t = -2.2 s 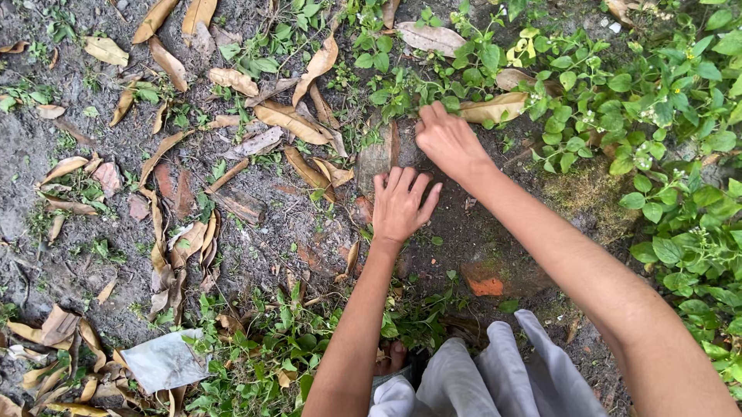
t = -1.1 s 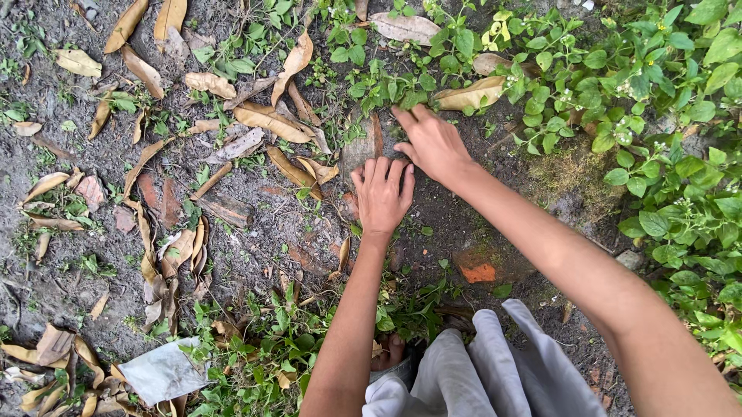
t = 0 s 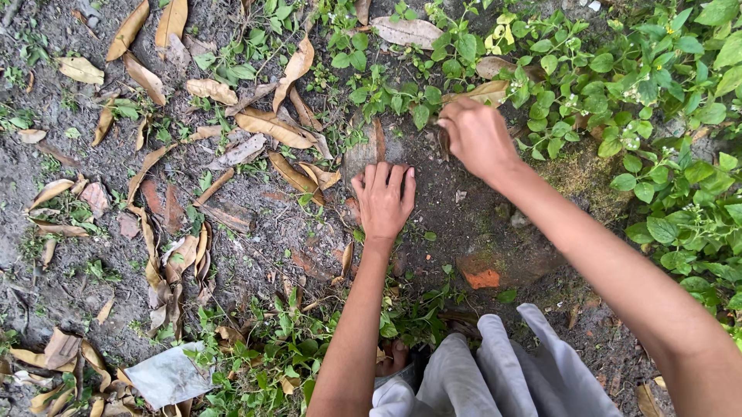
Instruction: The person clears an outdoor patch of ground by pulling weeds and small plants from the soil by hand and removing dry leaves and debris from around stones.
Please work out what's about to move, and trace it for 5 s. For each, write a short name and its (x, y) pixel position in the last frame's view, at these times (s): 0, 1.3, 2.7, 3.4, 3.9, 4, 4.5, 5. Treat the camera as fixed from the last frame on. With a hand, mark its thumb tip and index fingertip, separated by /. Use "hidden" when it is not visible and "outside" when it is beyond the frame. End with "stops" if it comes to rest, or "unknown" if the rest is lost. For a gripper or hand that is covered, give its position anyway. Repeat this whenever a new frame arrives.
leafy green weed sprig: (374, 95) (374, 95) (397, 108) (330, 208) hidden hidden hidden hidden
broad-leaved weed clump: (417, 102) (417, 102) (417, 102) (417, 102) (431, 93) (433, 93) (321, 218) (238, 261)
left hand: (411, 173)/(404, 172) (414, 181)/(401, 161) (426, 182)/(418, 178) (429, 191)/(401, 162) (424, 179)/(414, 176) (422, 179)/(412, 174) (410, 188)/(402, 173) (402, 172)/(391, 142)
right hand: (450, 119)/(446, 118) (345, 192)/(340, 168) (399, 116)/(401, 118) (378, 180)/(347, 165) (441, 113)/(438, 103) (441, 113)/(438, 104) (338, 211)/(327, 200) (402, 137)/(396, 118)

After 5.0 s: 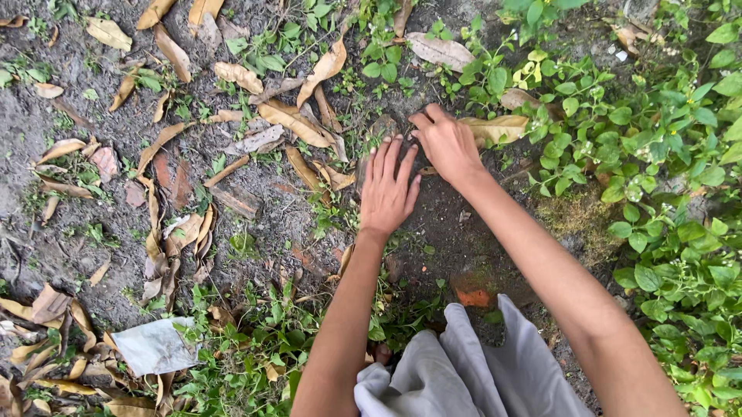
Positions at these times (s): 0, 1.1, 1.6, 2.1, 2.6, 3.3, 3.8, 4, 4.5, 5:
left hand: (415, 172)/(408, 141) (422, 185)/(420, 148) (425, 187)/(417, 152) (421, 179)/(413, 150) (423, 185)/(413, 153) (422, 185)/(419, 148) (425, 191)/(417, 155) (423, 187)/(414, 154) (422, 187)/(419, 150) (421, 183)/(408, 151)
right hand: (418, 136)/(414, 116) (364, 149)/(346, 148) (366, 114)/(376, 110) (391, 99)/(382, 97) (385, 115)/(374, 103) (324, 177)/(317, 172) (389, 102)/(354, 75) (382, 106)/(377, 95) (353, 163)/(346, 170) (378, 108)/(370, 95)

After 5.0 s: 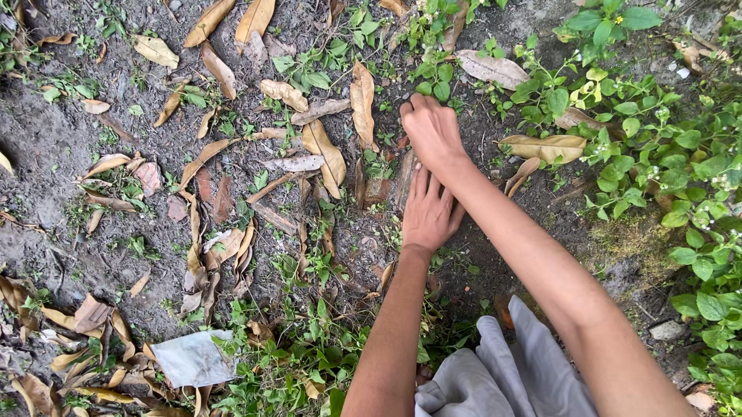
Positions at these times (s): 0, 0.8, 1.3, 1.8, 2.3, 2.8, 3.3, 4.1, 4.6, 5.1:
small round-leaved weed: (435, 80) (435, 80) (435, 80) (435, 80) (435, 80) (435, 80) (435, 80) (435, 80) (435, 80) (468, 68)
left hand: (464, 202)/(453, 169) (476, 207)/(472, 163) (476, 207)/(469, 170) (474, 205)/(467, 167) (467, 209)/(469, 168) (469, 213)/(464, 173) (472, 200)/(464, 169) (470, 197)/(461, 172) (468, 203)/(457, 170) (472, 195)/(464, 166)
right hand: (422, 125)/(415, 112) (407, 153)/(389, 152) (402, 102)/(402, 86) (396, 155)/(379, 158) (396, 136)/(395, 132) (441, 140)/(414, 127) (456, 117)/(448, 111) (425, 120)/(424, 118) (417, 130)/(410, 118) (463, 114)/(440, 78)

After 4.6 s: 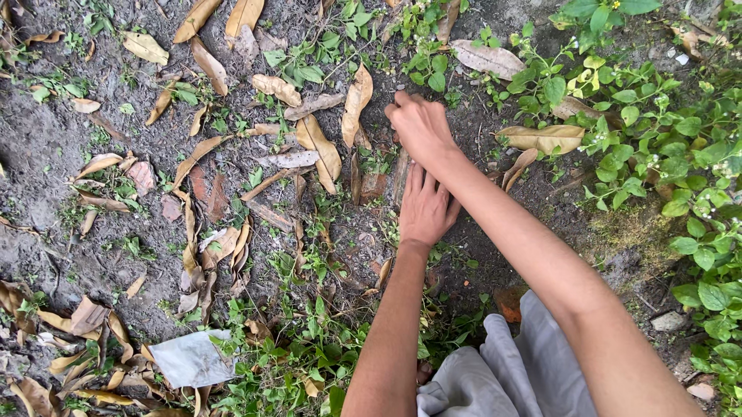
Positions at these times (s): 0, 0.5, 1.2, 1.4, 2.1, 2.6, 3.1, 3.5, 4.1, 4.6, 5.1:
small round-leaved weed: (427, 71) (449, 59) (445, 88) (353, 159) (357, 165) stops
right hand: (406, 126)/(398, 114) (450, 108)/(426, 72) (443, 113)/(437, 104) (352, 158)/(351, 162) (464, 108)/(459, 105) (407, 124)/(408, 115) (422, 108)/(419, 107) (436, 110)/(426, 103) (471, 109)/(463, 95) (477, 87)/(471, 77) (451, 105)/(448, 105)

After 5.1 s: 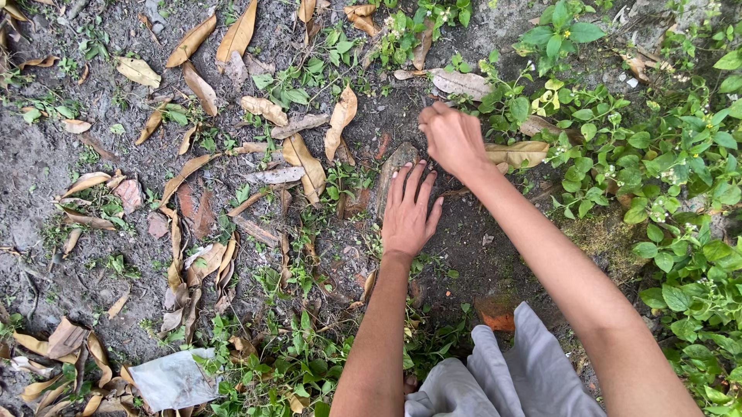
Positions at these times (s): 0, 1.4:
right hand: (431, 126)/(428, 126) (419, 78)/(383, 46)

